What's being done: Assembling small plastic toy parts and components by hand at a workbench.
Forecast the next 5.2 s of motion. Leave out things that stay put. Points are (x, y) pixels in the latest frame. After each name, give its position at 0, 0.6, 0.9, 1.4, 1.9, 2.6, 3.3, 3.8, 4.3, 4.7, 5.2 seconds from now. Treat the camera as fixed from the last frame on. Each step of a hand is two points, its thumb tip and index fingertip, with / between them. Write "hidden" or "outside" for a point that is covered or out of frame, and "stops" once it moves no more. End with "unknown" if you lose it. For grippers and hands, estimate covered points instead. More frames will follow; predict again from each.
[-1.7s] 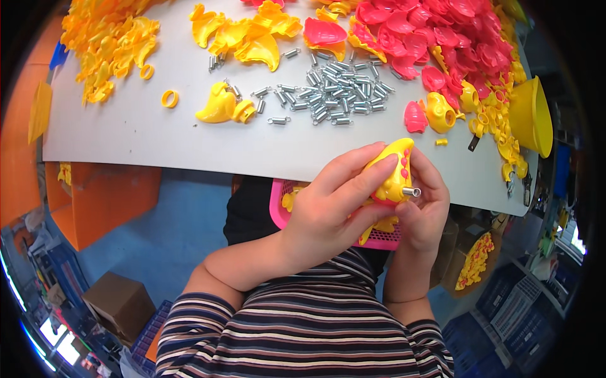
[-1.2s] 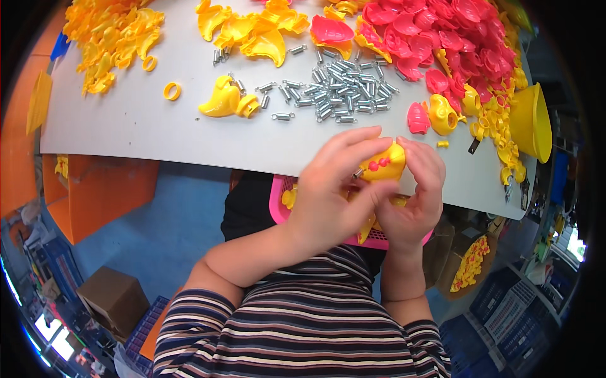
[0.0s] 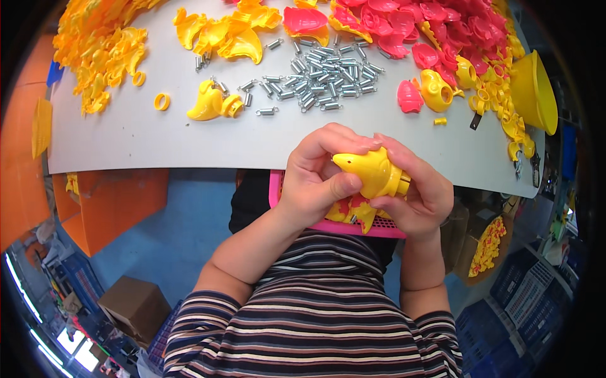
yellow toy half with pink insert and spring: (371, 172) (381, 164) (374, 175) (383, 186) (363, 175) (378, 168) (368, 213) hidden hidden hidden hidden
yellow toy cover shell: (379, 159) (398, 152) (397, 165) (403, 182) (367, 165) (383, 157) hidden hidden hidden hidden hidden
yellow toy body half shell: (188, 27) (188, 27) (188, 27) (188, 27) (188, 27) (188, 27) (188, 27) (188, 27) (192, 22) (157, 17) (322, 161)
left hand: (351, 185)/(358, 149) (368, 191)/(383, 144) (368, 200)/(374, 145) (370, 210)/(375, 182) (366, 195)/(381, 147) (380, 181)/(383, 142) (357, 237)/(369, 204) (156, 16)/(147, 20) (202, 26)/(190, 15) (185, 27)/(174, 7) (311, 150)/(305, 130)
right hand: (365, 207)/(389, 150) (415, 155)/(389, 137) (368, 210)/(392, 147) (378, 207)/(403, 164) (437, 148)/(442, 127) (392, 180)/(405, 153) (430, 188)/(432, 171) (441, 147)/(440, 147) (436, 143)/(437, 142) (441, 142)/(440, 141) (344, 116)/(345, 104)

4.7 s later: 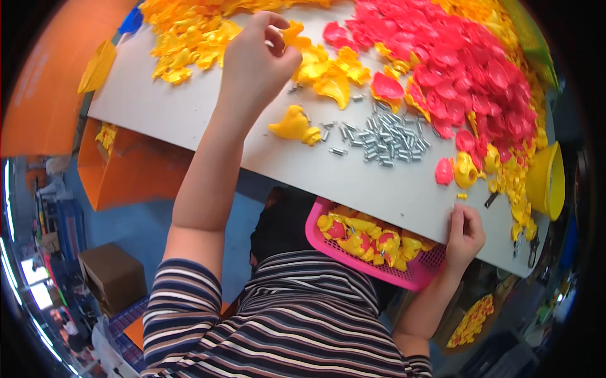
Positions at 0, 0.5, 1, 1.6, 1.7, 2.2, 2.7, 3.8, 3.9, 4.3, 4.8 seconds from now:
yellow toy body half shell: (294, 38) (368, 203) (392, 203) (398, 215) (398, 215) (397, 217) (394, 214) (377, 211) (379, 210) (385, 218) (392, 202)
small metal spring: hidden (381, 164) (406, 205) (414, 210) (413, 211) (417, 211) hidden (396, 217) (398, 216) (403, 217) (412, 208)
left hand: (291, 51)/(286, 28) (357, 192)/(358, 175) (378, 188)/(387, 181) (384, 199)/(392, 191) (384, 200)/(393, 192) (384, 201)/(391, 193) (380, 201)/(389, 194) (382, 217)/(390, 203) (384, 218)/(392, 204) (392, 219)/(396, 212) (379, 202)/(384, 184)
right hand: (457, 211)/(456, 209) (389, 172)/(393, 162) (411, 212)/(411, 205) (414, 218)/(420, 211) (415, 221)/(420, 214) (420, 223)/(424, 218) (411, 221)/(415, 218) (397, 226)/(400, 219) (397, 226)/(399, 219) (403, 228)/(409, 219) (436, 186)/(438, 173)

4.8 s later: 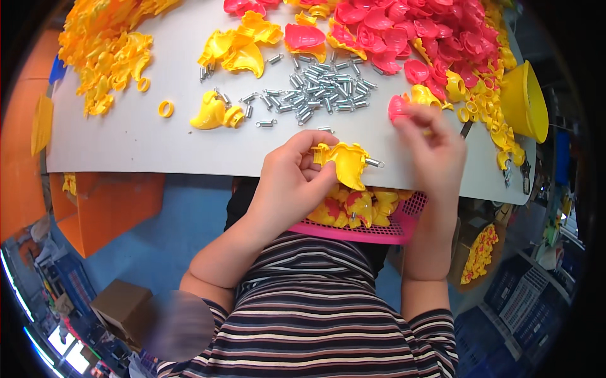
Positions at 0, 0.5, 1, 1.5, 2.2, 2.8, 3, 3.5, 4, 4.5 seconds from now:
yellow toy body half shell: (346, 163) (354, 162) (354, 163) (355, 172) (354, 173) (350, 181) (358, 180) (363, 177) (361, 190) (362, 202)
pink plastic mouth insert: (399, 109) (396, 112) (377, 149) (361, 152) (358, 156) (358, 165) (362, 162) (364, 157) (362, 174) (362, 182)
left hand: (333, 166)/(335, 144) (341, 166)/(343, 143) (340, 156)/(346, 140) (339, 147)/(345, 143) (340, 144)/(345, 141) (340, 150)/(346, 147) (338, 148)/(345, 144) (338, 148)/(342, 144) (353, 190)/(363, 155) (346, 188)/(362, 169)
right hand: (397, 132)/(396, 116) (389, 120)/(406, 102) (382, 147)/(376, 139) (370, 155)/(372, 148) (363, 157)/(373, 155) (358, 165)/(368, 160) (376, 176)/(367, 145) (385, 163)/(378, 152) (383, 173)/(380, 161) (380, 189)/(381, 177)

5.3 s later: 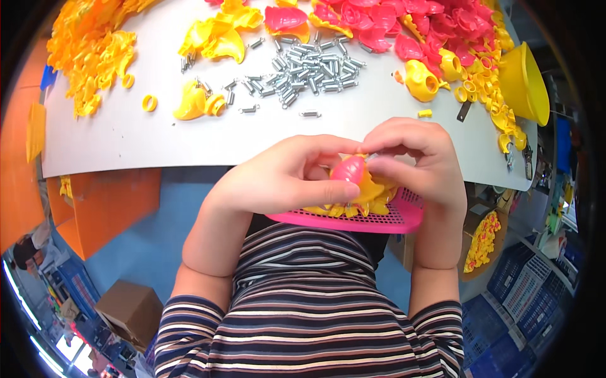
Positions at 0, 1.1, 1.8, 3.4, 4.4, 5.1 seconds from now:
yellow toy body half shell: (364, 181) (336, 142) (340, 140) (304, 133) (331, 153) (337, 137)
small metal spring: (371, 158) (318, 119) (323, 118) (278, 112) (316, 120) (315, 109)
pink plastic mouth insert: (347, 171) (313, 143) (317, 142) (279, 137) (314, 145) (313, 131)
left hand: (356, 192)/(366, 157) (324, 155)/(329, 121) (325, 156)/(335, 123) (287, 146)/(291, 108) (334, 156)/(336, 118) (324, 134)/(329, 109)
right hand: (379, 164)/(372, 150) outside outside outside (351, 139)/(341, 122) (466, 67)/(472, 58)

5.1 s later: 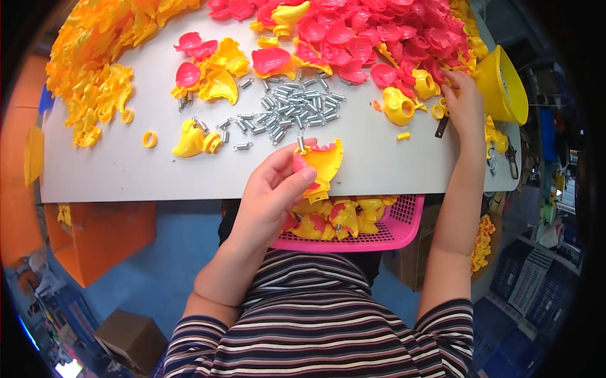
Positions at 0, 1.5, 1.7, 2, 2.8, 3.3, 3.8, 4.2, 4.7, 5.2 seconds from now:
yellow toy body half shell: (323, 168) (311, 174) (312, 174) (313, 173) (324, 176) (322, 174) (302, 167) (305, 161) (313, 162) (320, 164)
small metal spring: (302, 145) (291, 152) (292, 151) (294, 150) (305, 153) (300, 152) (278, 149) (283, 149) (311, 167) (330, 180)
pink plastic mouth insert: (301, 164) (293, 175) (292, 174) (294, 172) (304, 174) (302, 174) (282, 170) (290, 170) (311, 182) (324, 190)
small pink toothed strip: (324, 146) (312, 154) (313, 153) (315, 153) (326, 155) (323, 153) (299, 146) (302, 144) (319, 150) (329, 154)
yellow toy cover shell: (387, 54) (387, 54) (387, 54) (387, 54) (381, 50) (428, 88) (351, 153) (353, 146) (335, 153) (344, 158)
left hand: (311, 168)/(314, 142) (297, 177)/(301, 150) (297, 176)/(302, 149) (295, 171)/(303, 148) (312, 178)/(315, 150) (305, 176)/(309, 150) (292, 174)/(292, 142) (305, 181)/(292, 139) (322, 194)/(302, 147) (322, 198)/(319, 155)
right hand: (442, 83)/(447, 73) (452, 72)/(462, 72) (425, 89)/(435, 72) (412, 100)/(421, 71) (384, 56)/(392, 44) (439, 75)/(428, 71) (354, 147)/(370, 131) (343, 156)/(365, 132) (318, 180)/(324, 132) (329, 194)/(335, 134)

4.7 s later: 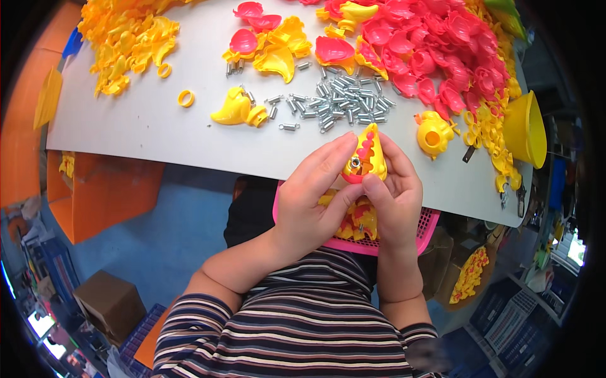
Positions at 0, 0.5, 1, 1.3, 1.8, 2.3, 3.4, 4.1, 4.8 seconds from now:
yellow toy body half shell: (358, 158) (367, 161) (378, 159) (378, 157) (376, 158) (374, 155) (370, 154) (363, 153) (359, 151)
small metal spring: (355, 163) (374, 178) (394, 185) (392, 184) (391, 181) (391, 178) (383, 166) (371, 151) (336, 124)
pink plastic mouth insert: (352, 177) (366, 187) hidden hidden hidden hidden (370, 176) (365, 171) (343, 157)
small pink toothed strip: (366, 148) (378, 154) (395, 155) (395, 153) (391, 153) (391, 152) (382, 145) (375, 136) (358, 128)
yellow toy cover shell: (378, 154) (387, 161) (406, 158) (405, 157) (402, 161) (403, 158) (394, 148) (385, 152) (398, 156)
left hand: (358, 191)/(352, 141) (358, 194)/(372, 152) (370, 196)/(383, 159) (369, 195)/(383, 160) (370, 193)/(380, 157) (368, 191)/(382, 155) (365, 184)/(372, 140) (361, 180)/(361, 133) (328, 150)/(341, 124)
right hand: (361, 176)/(370, 133) (366, 192)/(379, 137) (394, 198)/(391, 130) (389, 200)/(395, 132) (387, 196)/(391, 133) (390, 195)/(392, 135) (377, 182)/(388, 128) (370, 176)/(383, 127) (382, 172)/(405, 129)

